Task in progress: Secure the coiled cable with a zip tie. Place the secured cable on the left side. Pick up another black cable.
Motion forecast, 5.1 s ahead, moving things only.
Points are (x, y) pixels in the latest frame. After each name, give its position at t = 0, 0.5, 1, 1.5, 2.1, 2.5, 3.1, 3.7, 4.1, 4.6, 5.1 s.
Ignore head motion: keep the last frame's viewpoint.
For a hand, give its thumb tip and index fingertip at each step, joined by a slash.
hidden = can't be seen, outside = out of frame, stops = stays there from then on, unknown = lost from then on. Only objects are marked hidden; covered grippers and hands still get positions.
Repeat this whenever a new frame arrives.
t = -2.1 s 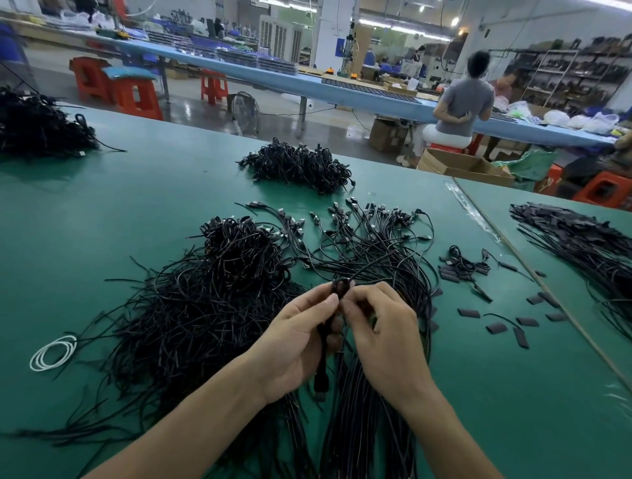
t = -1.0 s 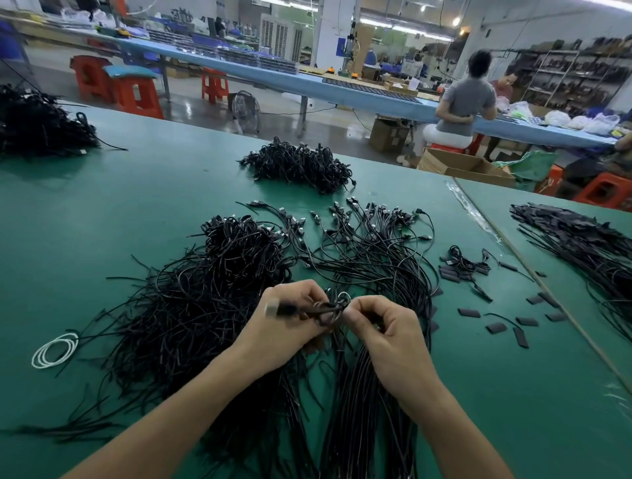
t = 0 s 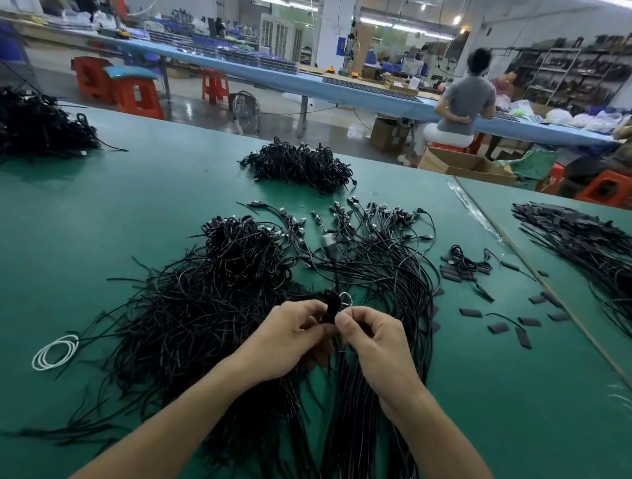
black USB cable: (330, 301) (298, 266) (257, 249) hidden hidden hidden hidden hidden hidden hidden hidden
black USB cable: hidden hidden hidden (335, 253) (327, 308) (334, 307) (287, 316) (311, 291) (333, 312) (338, 312) (311, 305)
left hand: (338, 324)/(343, 322) (304, 273)/(297, 283) (265, 254)/(262, 244) (328, 247)/(319, 278) (349, 261)/(333, 307) (344, 289)/(349, 309) (329, 243)/(317, 278) (301, 242)/(319, 229) (337, 276)/(328, 311) (340, 295)/(324, 342) (329, 269)/(320, 308)
right hand: (336, 314)/(331, 328) (344, 296)/(341, 290) (352, 271)/(350, 279) (352, 257)/(342, 257) (344, 315)/(341, 328) (342, 324)/(346, 338) (336, 299)/(341, 322) (347, 319)/(358, 342) (348, 314)/(349, 319) (380, 292)/(386, 300) (361, 304)/(355, 318)

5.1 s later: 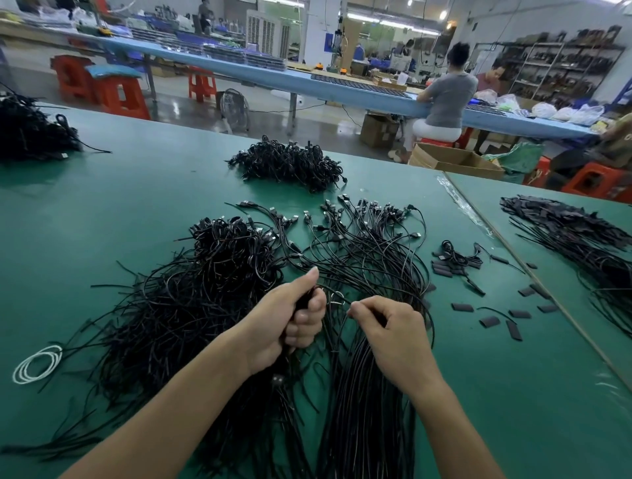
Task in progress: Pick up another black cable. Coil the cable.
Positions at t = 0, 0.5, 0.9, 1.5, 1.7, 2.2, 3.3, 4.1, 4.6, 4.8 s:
black USB cable: (302, 306) (297, 313) (315, 337) (298, 361) (317, 369) (300, 315) (262, 292) (314, 317) (305, 300) (306, 300)
thin black tie: hidden hidden hidden hidden hidden hidden (315, 340) (316, 287) (305, 314) (311, 307)
left hand: (320, 270)/(311, 309) (311, 271)/(313, 302) (338, 290)/(343, 319) (342, 313)/(310, 349) (341, 308)/(318, 352) (307, 274)/(310, 325) (252, 258)/(275, 306) (322, 289)/(339, 298) (290, 261)/(327, 290) (299, 257)/(333, 292)
right hand: (353, 304)/(347, 318) (329, 322)/(323, 340) (318, 339)/(316, 353) (331, 332)/(331, 328) (332, 329)/(329, 334) (330, 285)/(324, 291) (315, 331)/(316, 339) (332, 286)/(326, 301) (308, 315)/(305, 327) (322, 307)/(306, 303)

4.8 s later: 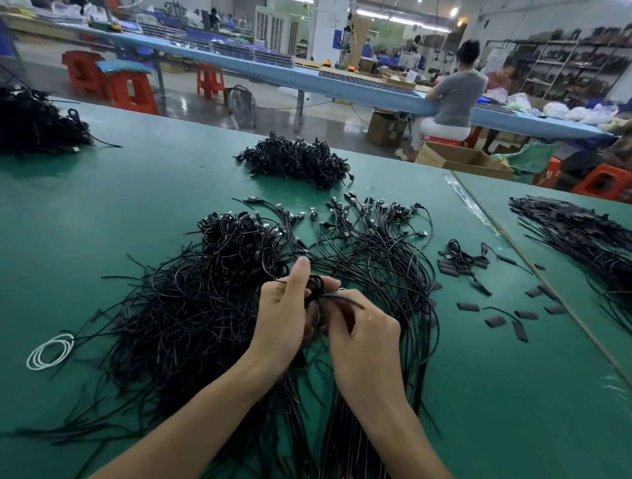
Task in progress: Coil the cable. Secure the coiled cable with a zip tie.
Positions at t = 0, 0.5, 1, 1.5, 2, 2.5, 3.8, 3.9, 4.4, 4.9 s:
black USB cable: (313, 294) (313, 306) (297, 369) (280, 386) (272, 392) (271, 392) (355, 304) (350, 305) (346, 286) (337, 333)
thin black tie: (318, 301) (313, 310) (306, 317) (317, 333) hidden hidden (358, 307) (361, 303) (353, 303) (346, 298)
left hand: (307, 252)/(339, 287) (312, 266)/(314, 320) (323, 332)/(315, 342) (346, 386)/(343, 366) (326, 392)/(335, 382) (325, 391)/(338, 375) (358, 312)/(362, 299) (350, 315)/(368, 296) (354, 312)/(353, 255) (356, 318)/(354, 313)
right hand: (329, 302)/(313, 297) (323, 352)/(316, 331) (333, 356)/(314, 340) (321, 342)/(315, 342) (326, 371)/(314, 357) (326, 379)/(320, 366) (363, 307)/(380, 320) (360, 306)/(378, 318) (350, 306)/(377, 317) (355, 299)/(378, 308)

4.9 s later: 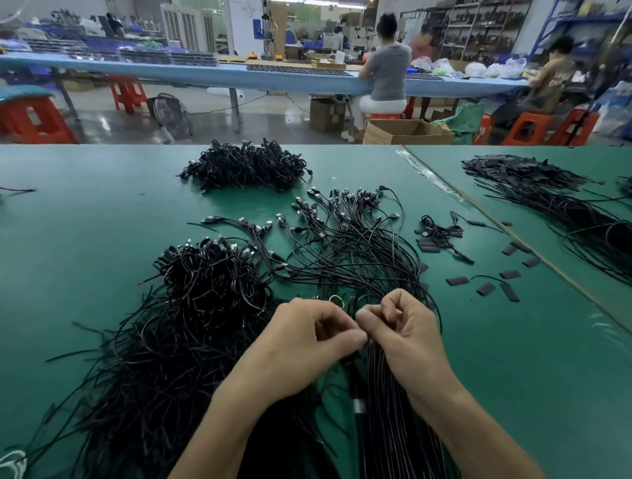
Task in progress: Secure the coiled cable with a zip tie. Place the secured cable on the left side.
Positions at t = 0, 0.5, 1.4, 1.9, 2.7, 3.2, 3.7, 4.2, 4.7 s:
black USB cable: (350, 360) (332, 321) (340, 351) (336, 337) (236, 276) (247, 280) hidden hidden hidden
black USB cable: hidden hidden hidden hidden hidden hidden (342, 331) (326, 298) (329, 329)
thin black tie: (350, 319) (341, 314) (342, 327) (343, 334) hidden hidden hidden hidden hidden
left hand: (367, 340)/(362, 334) (337, 280)/(342, 332) (330, 293)/(368, 333) (355, 342)/(346, 332) (244, 270)/(247, 255) (261, 279)/(263, 264) (328, 321)/(338, 273) (284, 263)/(253, 297) (340, 334)/(299, 343)
right hand: (357, 314)/(386, 321) (337, 318)/(366, 327) (361, 326)/(384, 342) (348, 320)/(368, 343) (360, 343)/(359, 331) (388, 321)/(398, 314) (336, 312)/(336, 326) (410, 326)/(411, 354) (348, 327)/(340, 339)

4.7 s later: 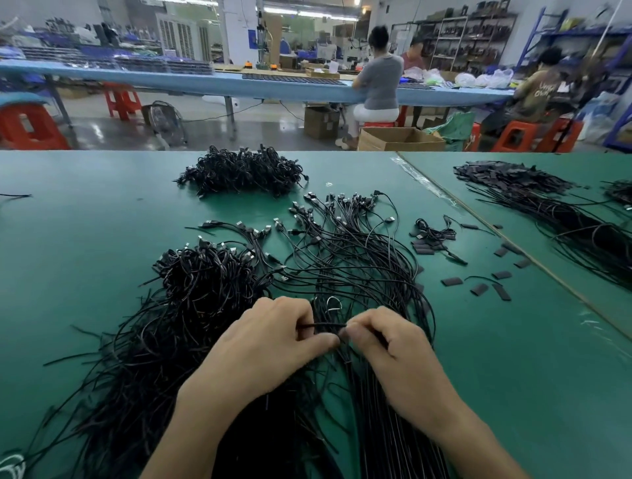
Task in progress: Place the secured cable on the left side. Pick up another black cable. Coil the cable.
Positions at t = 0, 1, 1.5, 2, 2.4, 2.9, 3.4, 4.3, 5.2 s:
black USB cable: (329, 325) (310, 333) (288, 320) (312, 335) (281, 315) (312, 344) (312, 347) (301, 299) (268, 276)
left hand: (339, 330)/(300, 340) (319, 286)/(331, 320) (296, 257)/(334, 285) (326, 287)/(328, 345) (297, 252)/(319, 294) (330, 288)/(338, 350) (340, 295)/(328, 354) (298, 256)/(319, 315) (257, 239)/(285, 295)
right hand: (347, 323)/(340, 335) (315, 316)/(316, 329) (310, 321)/(304, 344) (313, 324)/(320, 323) (312, 315)/(309, 340) (317, 328)/(327, 331) (331, 314)/(336, 314) (321, 288)/(322, 278) (315, 391)/(337, 399)

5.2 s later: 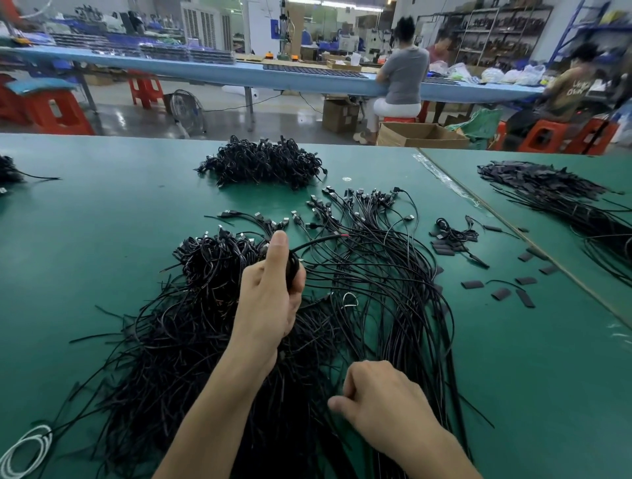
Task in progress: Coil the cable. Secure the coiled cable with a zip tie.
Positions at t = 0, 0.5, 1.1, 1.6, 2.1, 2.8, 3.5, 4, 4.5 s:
black USB cable: (291, 269) (278, 269) (320, 290) (310, 279) (314, 281) (336, 320) (339, 319) (356, 276) (346, 268)
thin black tie: hidden (353, 360) (328, 297) (324, 288) (309, 286) (334, 303) (346, 282) (354, 269) (351, 285)
left hand: (281, 231)/(307, 289) (252, 227)/(300, 284) (315, 254)/(353, 277) (298, 240)/(339, 285) (303, 240)/(299, 305) (385, 355)/(372, 342) (361, 330)/(366, 329) (364, 283)/(364, 257) (315, 262)/(340, 246)
right hand: (329, 387)/(351, 395) (352, 349)/(358, 361) (335, 300)/(316, 278) (335, 286)/(320, 285) (325, 305)/(318, 300) (338, 304)/(336, 310) (343, 303)/(345, 311) (364, 266)/(360, 272) (348, 288)/(342, 303)

